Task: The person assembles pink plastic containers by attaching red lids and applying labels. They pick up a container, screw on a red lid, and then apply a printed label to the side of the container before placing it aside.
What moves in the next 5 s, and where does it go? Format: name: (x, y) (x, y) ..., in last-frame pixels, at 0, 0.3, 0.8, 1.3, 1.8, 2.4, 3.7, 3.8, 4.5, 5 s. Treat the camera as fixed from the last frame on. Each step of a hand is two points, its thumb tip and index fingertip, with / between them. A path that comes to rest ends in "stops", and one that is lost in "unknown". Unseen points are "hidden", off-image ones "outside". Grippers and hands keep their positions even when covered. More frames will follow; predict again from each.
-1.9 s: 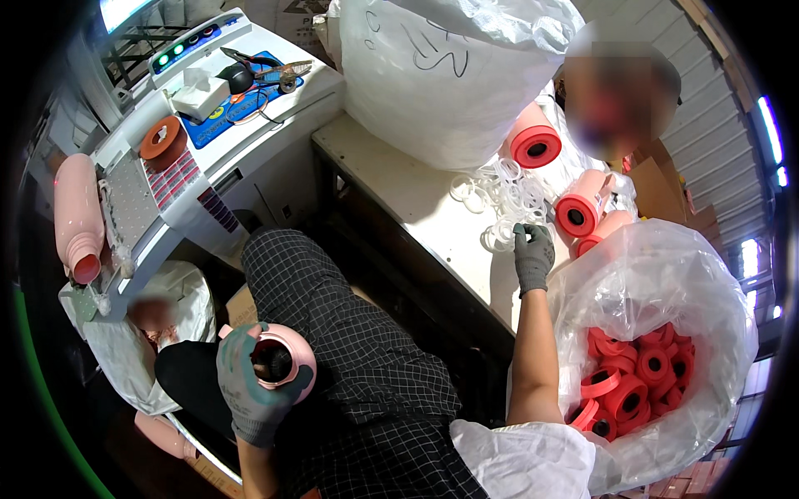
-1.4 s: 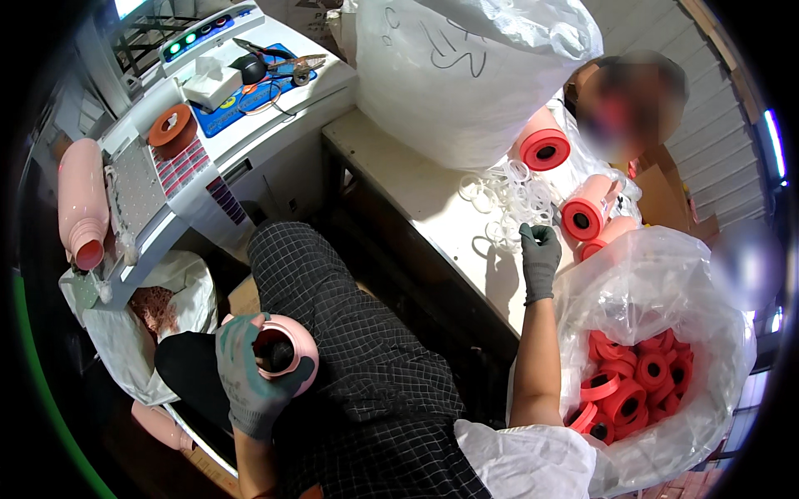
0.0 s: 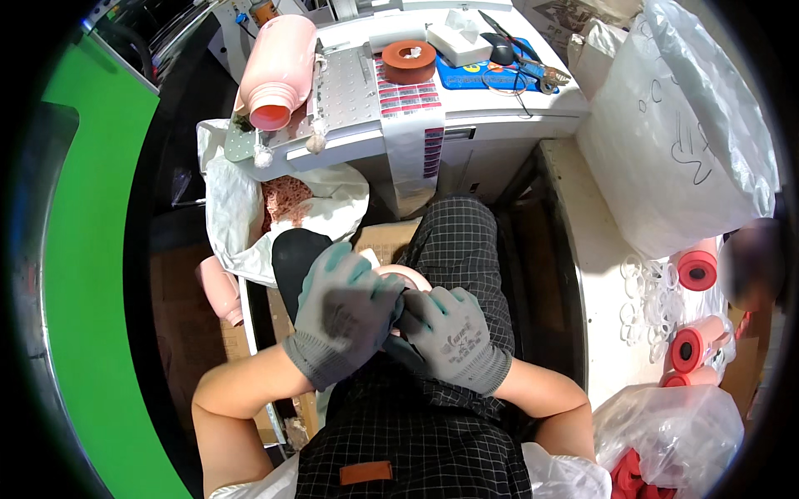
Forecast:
pink plastic container with handle: (399, 287) (399, 308) (414, 335) (417, 299) (417, 299) (417, 299) (411, 305) (409, 305) (431, 255) (421, 76)
pink plastic container with handle: (278, 67) (278, 67) (278, 67) (278, 67) (278, 67) (278, 67) (278, 67) (278, 67) (278, 67) (269, 155)
small red and grey label: hidden hidden hidden hidden (435, 135) (437, 134) (355, 293) (354, 294) (405, 219) (367, 42)
left hand: (388, 308)/(394, 282) (396, 293)/(400, 277) (463, 369)/(465, 344) (404, 177)/(396, 170) (391, 163)/(375, 144) (428, 136)/(421, 126) (343, 299)/(343, 299) (342, 299)/(342, 304) (323, 244)/(299, 219) (308, 232)/(297, 216)
right hand: (393, 337)/(401, 319) (399, 335)/(407, 321) (500, 276)/(495, 265) (450, 158)/(458, 142) (439, 141)/(433, 137) (434, 149)/(432, 134) (450, 372)/(481, 306) (448, 374)/(479, 307) (486, 335)/(514, 266) (449, 183)/(503, 111)

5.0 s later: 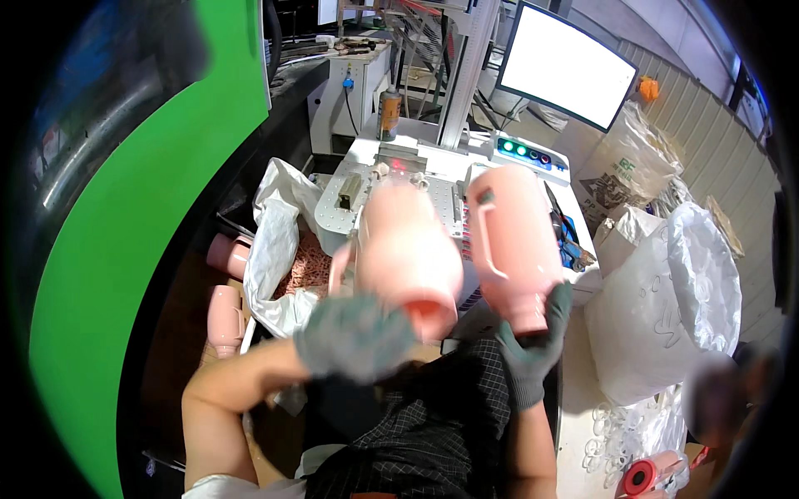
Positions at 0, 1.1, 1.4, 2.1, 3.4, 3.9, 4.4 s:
pink plastic container with handle: (513, 243) (396, 170) stops
pink plastic container with handle: (407, 259) (412, 423) (413, 418) (433, 426) (426, 382) (422, 408) (421, 370)
red round lid: hidden hidden hidden outside (498, 403) (489, 456) (504, 397)
left hand: (402, 329)/(407, 315) (366, 406)/(380, 365) (356, 372)/(392, 338) (412, 374)/(444, 340) (398, 356)/(396, 347) (434, 396)/(432, 369) (404, 345)/(399, 332)
right hand: (504, 326)/(559, 288) (435, 347)/(470, 312) (595, 479)/(621, 478) outside (495, 428)/(525, 394) (599, 407)/(567, 352) (580, 409)/(571, 372)

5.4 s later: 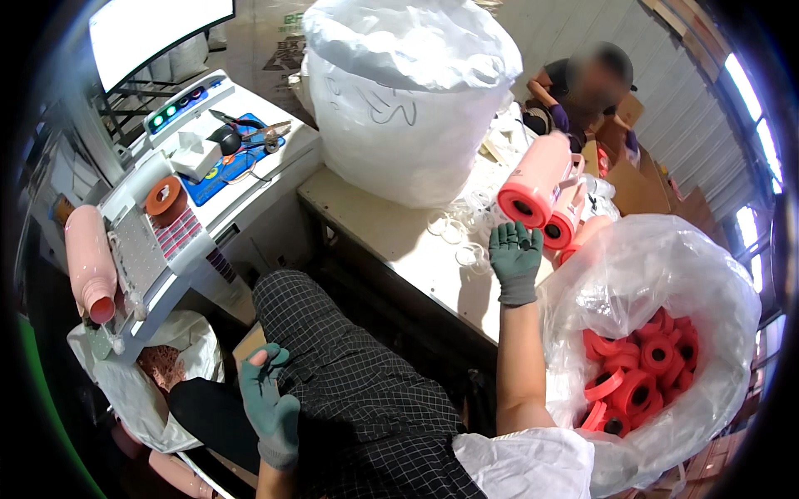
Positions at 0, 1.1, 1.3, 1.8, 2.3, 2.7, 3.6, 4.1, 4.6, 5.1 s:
pink plastic container with handle: (181, 474) (177, 476) (167, 492) (233, 414) (252, 442) (289, 475) (239, 475) (291, 424) (283, 413) (285, 408)
left hand: (294, 393)/(260, 350) (192, 471)/(190, 481) outside (222, 409)/(183, 388) (252, 436)/(247, 392) (280, 430)/(269, 417) (232, 457)/(220, 428) (258, 378)/(253, 356) (223, 269)/(213, 255) (220, 250)/(210, 242)
right hand: (532, 231)/(515, 224) (296, 333)/(287, 328) (254, 367)/(247, 364) (243, 344)/(224, 355) (292, 388)/(276, 381) (341, 431)/(327, 429) (231, 371)/(210, 347) (358, 422)/(333, 372) (358, 423)/(314, 369) (355, 420)/(314, 367)

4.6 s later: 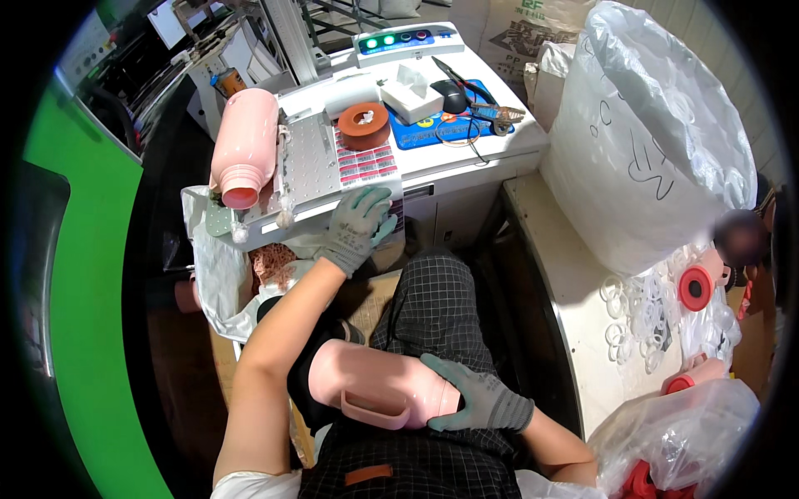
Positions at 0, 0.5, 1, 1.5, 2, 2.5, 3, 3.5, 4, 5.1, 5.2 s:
pink plastic container with handle: (246, 142) (246, 142) (246, 142) (246, 142) (246, 142) (246, 142) (246, 142) (241, 146) (277, 412) (325, 350) (334, 346)
pink plastic container with handle: (378, 385) (383, 381) (387, 379) (377, 380) (370, 348) (367, 352) (360, 355) (423, 225) (244, 151) stops
small red and grey label: hidden hidden hidden hidden (305, 260) (317, 344) (329, 343) (401, 164) hidden hidden hidden
left hand: (388, 218)/(385, 201) (392, 198)/(386, 186) (397, 186)/(385, 172) (397, 191)/(392, 183) (296, 279)/(293, 276) (309, 351)/(310, 347) (309, 358)/(289, 346) (256, 221)/(252, 200) (311, 409)/(294, 406) (287, 385)/(271, 372) (284, 382)/(262, 365)
right hand: (436, 425)/(430, 357) (434, 421)/(430, 353) (434, 419)/(432, 352) (435, 406)/(439, 349) (423, 401)/(442, 343) (413, 413)/(435, 348) (411, 416)/(431, 346) (478, 312)/(508, 242) (269, 214)/(246, 161) (392, 349)/(383, 317) (400, 370)/(394, 333)

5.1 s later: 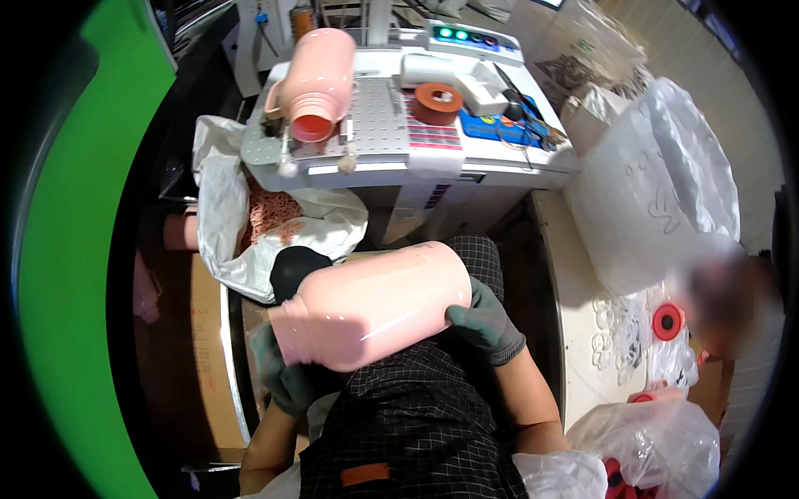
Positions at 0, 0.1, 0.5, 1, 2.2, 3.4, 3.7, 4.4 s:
pink plastic container with handle: (377, 306) (392, 301) (415, 337) (425, 332) (430, 360) (459, 355) (434, 356) (424, 349)
red round lid: hidden hidden hidden hidden hidden (646, 366) (529, 316) (471, 320)
small red and grey label: hidden hidden hidden hidden (393, 327) (421, 320) (410, 339) (425, 350)
left hand: (303, 342)/(287, 325) (302, 338)/(282, 315) (428, 312)/(429, 290) (450, 326)/(455, 306) (360, 308)/(359, 289) (395, 331)/(401, 319) (382, 352)/(384, 334) (397, 378)/(393, 352)
right hand: (444, 314)/(428, 283) (447, 335)/(436, 300) (425, 388)/(418, 359) (407, 388)/(406, 362) (430, 383)/(432, 362) (634, 380)/(637, 369) (463, 357)/(479, 312) (471, 359)/(475, 322)

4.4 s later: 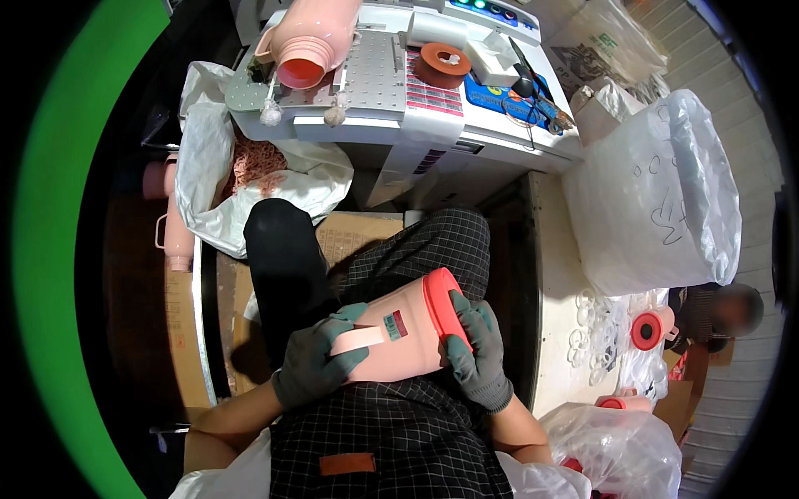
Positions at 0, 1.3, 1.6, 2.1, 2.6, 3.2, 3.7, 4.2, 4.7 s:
pink plastic container with handle: (390, 332) (675, 316) (659, 311) stops
pink plastic container with handle: (177, 237) (177, 237) (177, 237) (183, 229) (147, 264) (331, 334) (323, 380) (313, 392) (291, 375)
red round lid: (447, 314) (655, 328) (655, 339) (655, 339) (655, 339) (655, 339) (655, 339) (655, 339) hidden
left hand: (362, 352)/(360, 324) (336, 316)/(330, 287) (256, 267)/(234, 253) (172, 240)/(164, 253) (154, 301)/(145, 302) (315, 335)/(335, 284) (344, 360)/(375, 335) (319, 399)/(343, 334) (287, 385)/(289, 310)
right hand: (443, 341)/(452, 301) (633, 342)/(638, 342) (518, 272)/(511, 260) (445, 278)/(453, 264) (414, 260)/(410, 250) (368, 375)/(380, 282) (417, 388)/(410, 374) (426, 367)/(425, 356) (329, 222)/(351, 171)

